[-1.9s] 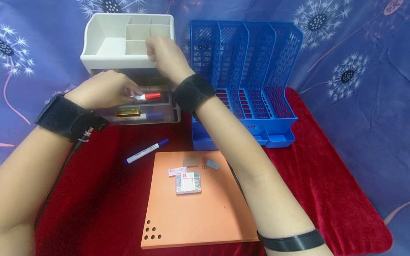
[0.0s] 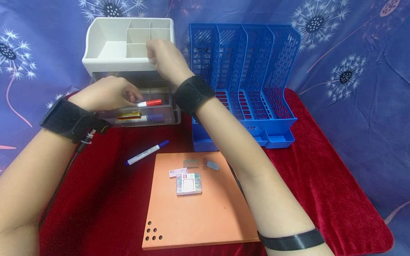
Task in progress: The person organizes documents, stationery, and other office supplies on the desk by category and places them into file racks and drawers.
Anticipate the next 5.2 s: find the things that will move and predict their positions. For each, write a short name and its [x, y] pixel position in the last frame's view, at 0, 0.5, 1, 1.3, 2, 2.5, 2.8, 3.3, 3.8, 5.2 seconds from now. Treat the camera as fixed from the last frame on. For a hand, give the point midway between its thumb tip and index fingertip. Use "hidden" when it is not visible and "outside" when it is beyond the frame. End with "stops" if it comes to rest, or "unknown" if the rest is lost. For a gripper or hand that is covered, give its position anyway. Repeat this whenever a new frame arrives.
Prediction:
left hand: [141, 102] [137, 99] [133, 95] [133, 94] [137, 97] [145, 108] [148, 117] [155, 132] [155, 142] [153, 151]

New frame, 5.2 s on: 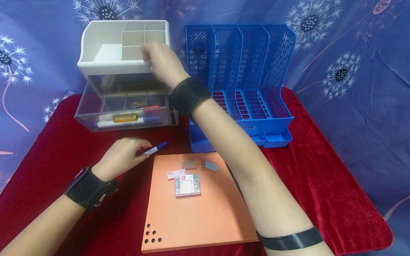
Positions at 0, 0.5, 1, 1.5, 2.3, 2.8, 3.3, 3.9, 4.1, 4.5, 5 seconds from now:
blue-capped white marker: [148, 153] [150, 151] [150, 151] [150, 151] [147, 148] [150, 149] [152, 150] [151, 148] [149, 147] [145, 142] [139, 133]
left hand: [150, 152] [153, 150] [153, 151] [153, 153] [151, 150] [153, 150] [156, 152] [155, 150] [154, 148] [150, 142] [143, 135]

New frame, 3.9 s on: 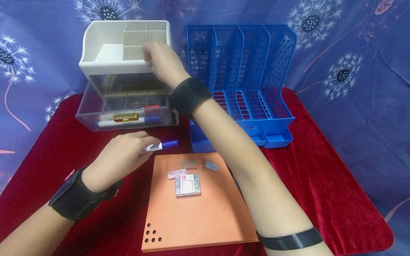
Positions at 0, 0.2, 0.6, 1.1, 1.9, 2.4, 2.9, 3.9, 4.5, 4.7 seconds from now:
blue-capped white marker: [151, 148] [149, 146] [145, 141] [139, 133] [131, 116] [127, 107] [126, 100] [130, 97] [133, 101] [133, 101]
left hand: [156, 149] [154, 147] [150, 142] [144, 134] [133, 117] [129, 108] [128, 100] [134, 97] [136, 100] [136, 102]

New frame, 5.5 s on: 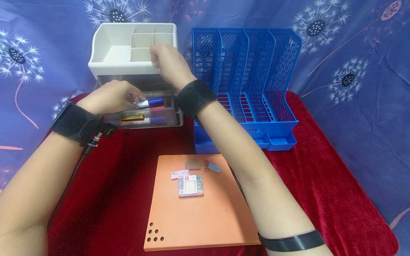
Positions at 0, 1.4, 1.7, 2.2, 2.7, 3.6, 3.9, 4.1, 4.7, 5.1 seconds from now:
large clear drawer with gold handle: [135, 112] [135, 112] [135, 112] [135, 112] [135, 112] [135, 112] [130, 104] stops
left hand: [143, 105] [138, 98] [136, 93] [138, 92] [143, 105] [142, 124] [139, 122] [140, 120] [139, 118] [139, 116]

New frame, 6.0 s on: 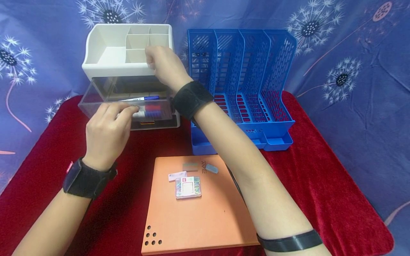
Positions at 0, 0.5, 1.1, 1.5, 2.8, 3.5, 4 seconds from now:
large clear drawer with gold handle: [128, 100] [131, 96] [134, 92] [137, 90] [141, 86] [135, 86] [135, 86]
left hand: [132, 108] [134, 100] [135, 95] [136, 91] [140, 83] [140, 88] [144, 99]

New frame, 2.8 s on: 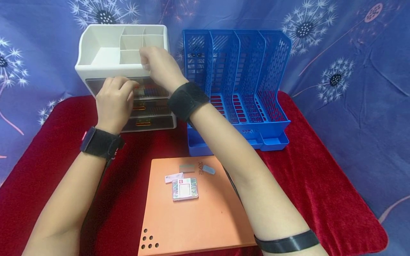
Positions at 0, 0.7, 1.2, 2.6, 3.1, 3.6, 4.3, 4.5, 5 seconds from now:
shallow clear drawer with gold handle: [138, 108] [138, 108] [138, 108] [143, 108] [142, 110] [139, 112] [136, 116] [135, 118] [135, 121]
left hand: [134, 84] [135, 89] [139, 100] [141, 106] [142, 108] [141, 113] [141, 122] [140, 124] [140, 129]

